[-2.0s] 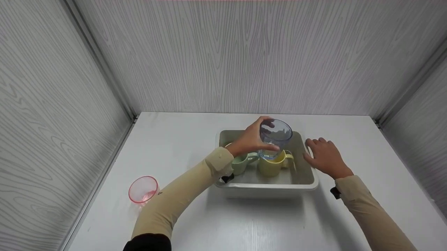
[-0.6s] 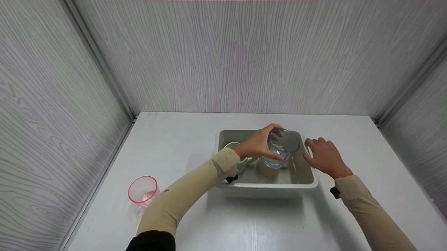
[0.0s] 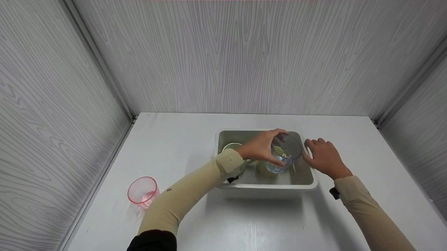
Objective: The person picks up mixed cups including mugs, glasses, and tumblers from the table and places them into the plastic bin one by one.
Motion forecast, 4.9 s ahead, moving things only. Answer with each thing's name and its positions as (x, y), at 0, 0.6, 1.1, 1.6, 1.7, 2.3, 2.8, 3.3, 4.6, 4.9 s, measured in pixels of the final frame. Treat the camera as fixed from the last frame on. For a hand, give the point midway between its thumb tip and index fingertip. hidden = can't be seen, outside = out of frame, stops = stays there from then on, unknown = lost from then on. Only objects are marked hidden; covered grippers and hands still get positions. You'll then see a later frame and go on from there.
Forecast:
clear blue tumbler: (284, 152) (284, 157) (284, 159) (284, 163) (284, 163) (283, 166) (285, 167) (285, 168) stops
left hand: (284, 146) (284, 151) (284, 153) (283, 155) (282, 156) (284, 159) (284, 161) (285, 162) (285, 167) (285, 167)

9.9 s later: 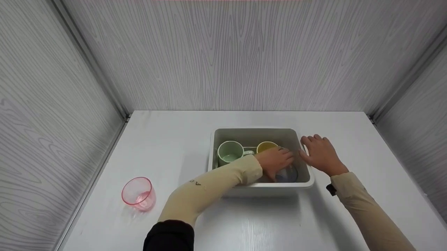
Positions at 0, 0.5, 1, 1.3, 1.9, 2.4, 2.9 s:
left hand: (282, 168) (282, 165) (280, 161) (281, 157) (281, 149) (274, 144) unknown

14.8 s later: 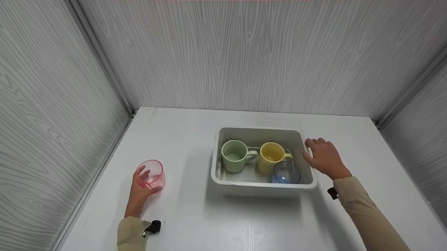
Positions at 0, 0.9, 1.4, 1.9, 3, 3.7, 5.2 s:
clear pink tumbler: (152, 176) (151, 177) (152, 177) (154, 176) (161, 168) (165, 163) hidden
left hand: (151, 172) (150, 170) (151, 170) (153, 169) (160, 163) (164, 157) unknown

